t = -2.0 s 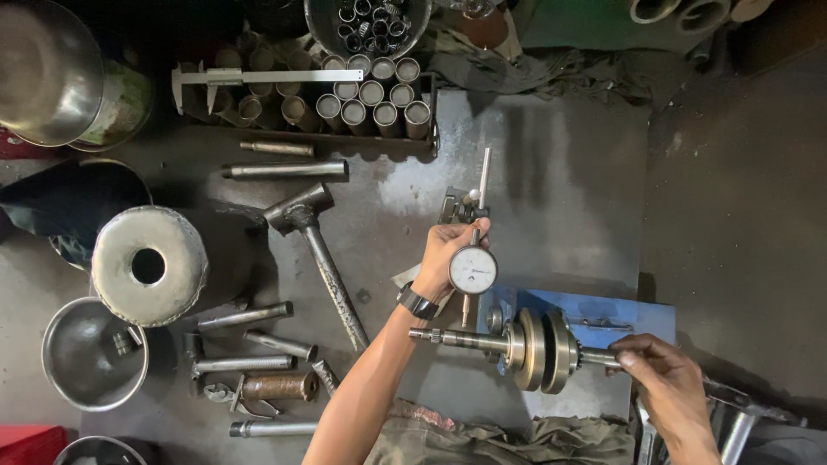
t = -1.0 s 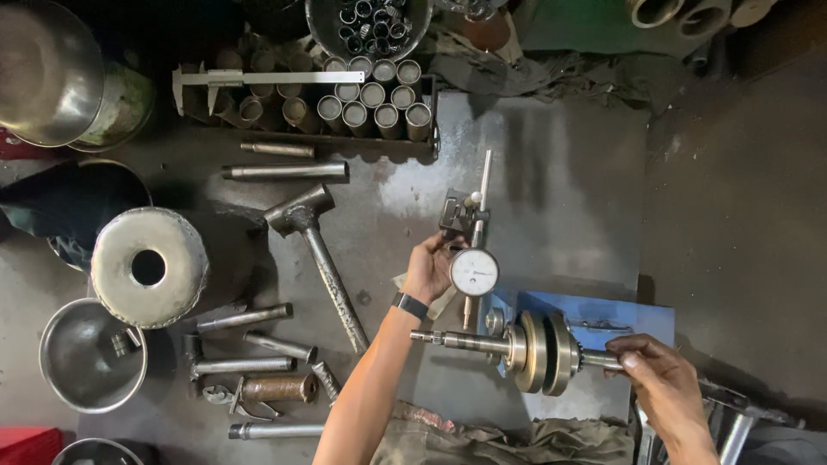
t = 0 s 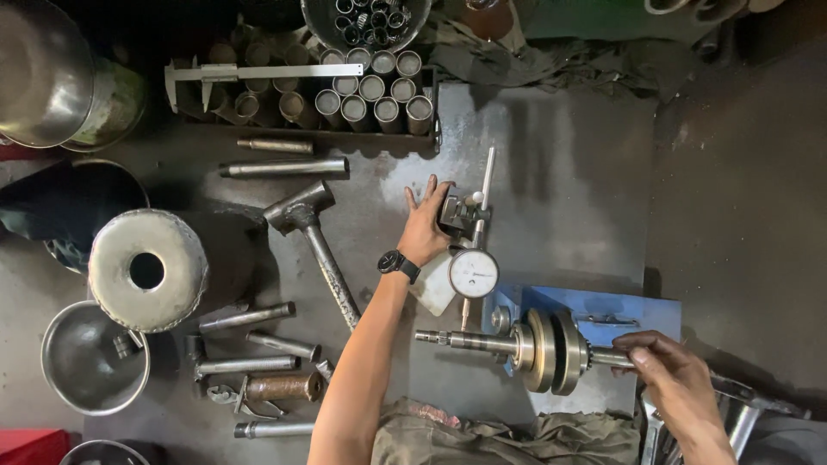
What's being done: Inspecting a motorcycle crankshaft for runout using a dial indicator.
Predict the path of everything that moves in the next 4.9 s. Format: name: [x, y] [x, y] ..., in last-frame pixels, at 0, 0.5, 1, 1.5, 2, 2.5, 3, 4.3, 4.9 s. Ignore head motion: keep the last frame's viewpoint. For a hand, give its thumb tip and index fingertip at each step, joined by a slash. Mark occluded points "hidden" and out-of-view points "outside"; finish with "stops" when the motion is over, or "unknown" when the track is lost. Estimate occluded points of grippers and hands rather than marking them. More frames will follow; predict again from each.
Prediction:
right hand: [631, 352]/[619, 346] [649, 344]/[628, 363] [629, 361]/[622, 359] [641, 341]/[627, 357] [634, 349]/[619, 347] [616, 365]/[615, 345] [622, 354]/[619, 354] [618, 367]/[613, 351] [631, 350]/[609, 355]

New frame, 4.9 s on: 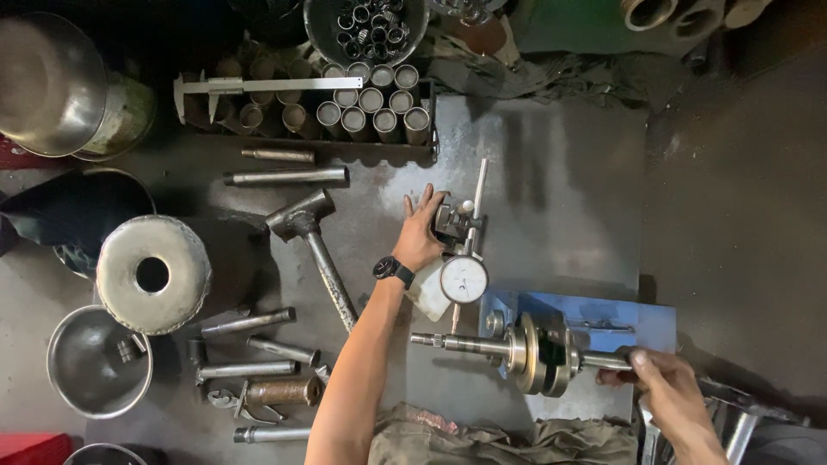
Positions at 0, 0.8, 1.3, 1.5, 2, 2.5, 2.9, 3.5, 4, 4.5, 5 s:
steel motorcycle crankshaft: [541, 354] [541, 356] [540, 355] [538, 351] [531, 343] [537, 335] [542, 335] [551, 340] [577, 344] [575, 357] [572, 353]
dial indicator on magnetic stand: [463, 264] [461, 266] [460, 266] [456, 265] [459, 295] stops
white plastic sheet scrap: [426, 293] [426, 293] [426, 293] [426, 293] [426, 293] [426, 293] [426, 293] [440, 301] [401, 315] stops
left hand: [452, 243]/[446, 195] [455, 247]/[449, 196] [453, 247]/[446, 196] [449, 250]/[441, 196] [483, 370]/[470, 326] [501, 355]/[486, 313] [506, 357]/[491, 313] [474, 324]/[448, 277] [475, 363]/[463, 307] [539, 386]/[509, 323] [535, 382]/[508, 321]
right hand: [635, 355]/[612, 360] [628, 360]/[611, 347] [633, 356]/[606, 361] [617, 361]/[606, 359] [612, 355]/[600, 337] [603, 355]/[602, 340] [617, 341]/[611, 350] [635, 350]/[616, 336] [673, 347]/[651, 365] [651, 379]/[651, 354] [653, 368]/[651, 357]

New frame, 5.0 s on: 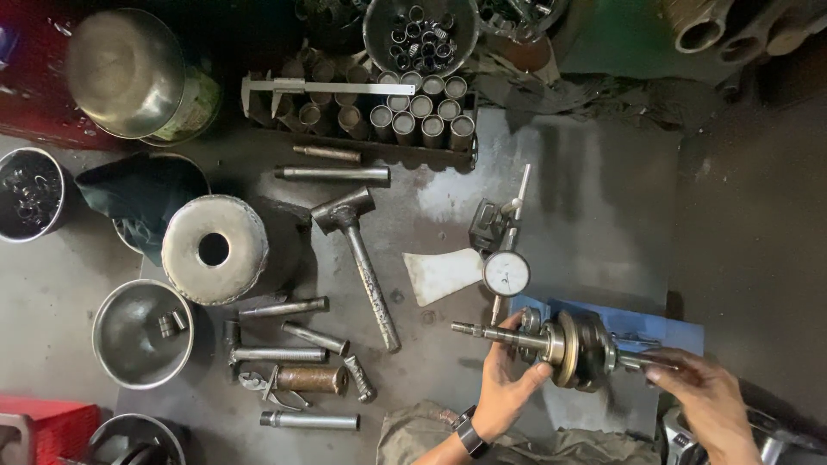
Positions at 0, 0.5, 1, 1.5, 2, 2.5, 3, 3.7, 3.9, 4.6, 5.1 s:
steel motorcycle crankshaft: [579, 350] [573, 347] [570, 353] [579, 362] [590, 365] [589, 366] [586, 365] [581, 362] stops
dial indicator on magnetic stand: [505, 258] [505, 258] [505, 258] [492, 261] [482, 262] [480, 265] [476, 264] stops
left hand: [547, 368]/[520, 313] [542, 365]/[515, 310] [473, 259]/[443, 205] [469, 250]/[467, 199] [460, 246]/[453, 196] [459, 245]/[452, 198] [457, 245]/[450, 196] stops
right hand: [655, 373]/[653, 363] [648, 365]/[640, 356] [672, 360]/[649, 344] [699, 367]/[671, 356] [692, 361]/[665, 351] [684, 359]/[657, 350] [676, 362]/[653, 371] [654, 378]/[648, 373] [653, 382]/[653, 372] [671, 368]/[645, 373] [649, 385]/[650, 372]

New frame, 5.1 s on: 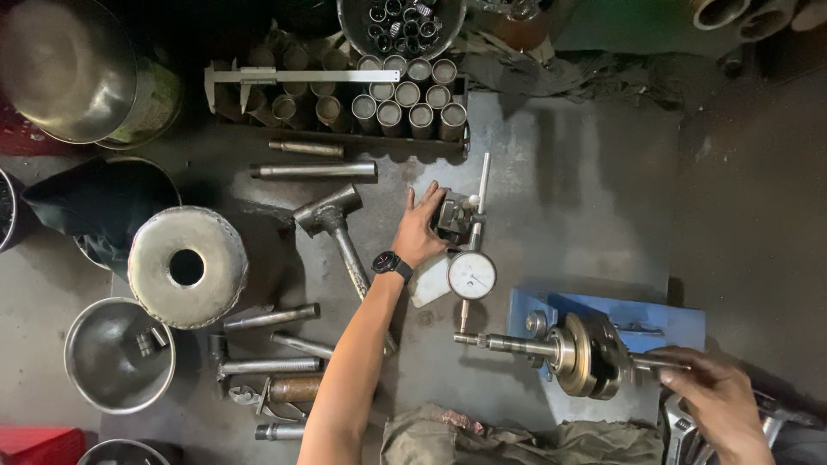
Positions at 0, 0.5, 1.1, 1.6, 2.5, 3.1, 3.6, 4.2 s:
steel motorcycle crankshaft: [588, 355] [585, 354] [586, 354] [577, 346] [611, 349] [821, 443] [763, 401] [701, 375]
dial indicator on magnetic stand: [472, 260] [468, 260] [468, 262] [534, 280] stops
left hand: [451, 242]/[443, 187] [450, 242]/[441, 190] [448, 245]/[442, 192] [481, 352]/[473, 314] [509, 347]/[506, 314] [420, 300]/[416, 269] [722, 331]/outside [634, 376]/[630, 354]
right hand: [663, 372]/[664, 359] [679, 354]/[675, 375] [658, 375]/[659, 351] [670, 347]/[646, 361] [657, 321]/[683, 279] outside outside [802, 412]/[802, 377]

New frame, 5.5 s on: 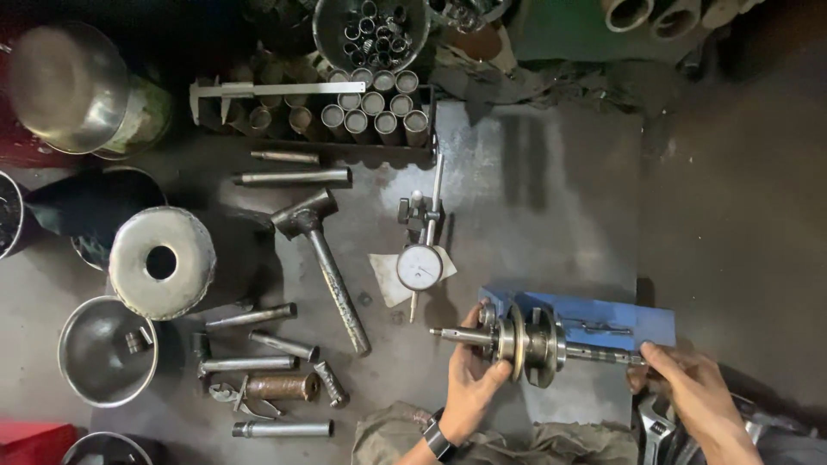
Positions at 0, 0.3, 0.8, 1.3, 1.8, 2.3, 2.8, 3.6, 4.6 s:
left hand: [507, 368]/[482, 307] [508, 366]/[483, 310] [506, 365]/[482, 309] [508, 368]/[485, 311] [508, 368]/[487, 310] [507, 368]/[485, 309] [507, 367]/[484, 309] [504, 371]/[483, 311] [429, 266]/[394, 219]
right hand: [652, 348]/[639, 367] [641, 357]/[638, 378] [637, 370]/[635, 363] [645, 355]/[634, 375] [630, 374]/[631, 355] [635, 374]/[630, 361] [648, 359]/[643, 359] [644, 357]/[636, 371] [631, 376]/[623, 370]

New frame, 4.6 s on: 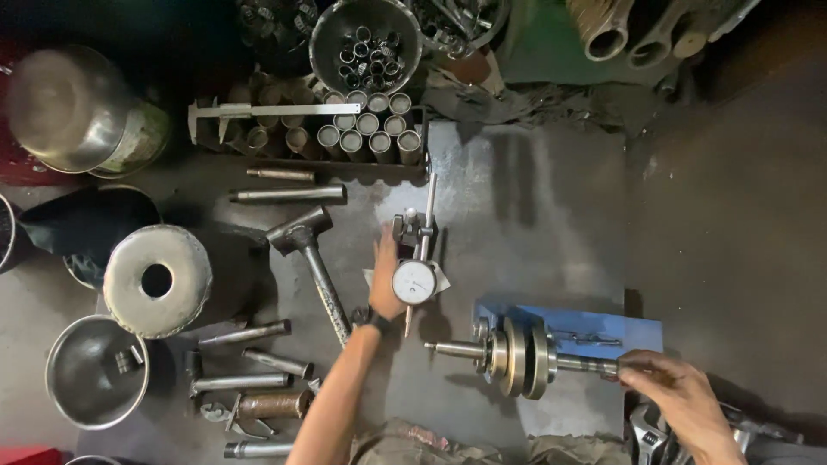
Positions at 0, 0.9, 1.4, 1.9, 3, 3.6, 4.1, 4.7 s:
dial indicator on magnetic stand: [415, 267] [460, 266] [463, 272] [463, 274] [455, 276] stops
white plastic sheet scrap: [438, 282] [438, 282] [438, 282] [438, 282] [438, 282] [438, 282] [438, 282] [414, 282]
left hand: [423, 268]/[387, 223] [455, 248]/[440, 194] [455, 252]/[440, 196] [450, 248]/[439, 196] [449, 251]/[437, 199] [446, 251]/[435, 201] [441, 253]/[430, 200] [391, 292]/[375, 282]
right hand: [629, 373]/[621, 366] [647, 350]/[616, 349] [652, 348]/[618, 351] [637, 363]/[627, 363] [633, 371]/[631, 386] [624, 375]/[619, 373] [637, 362]/[632, 362] [621, 374]/[613, 358]

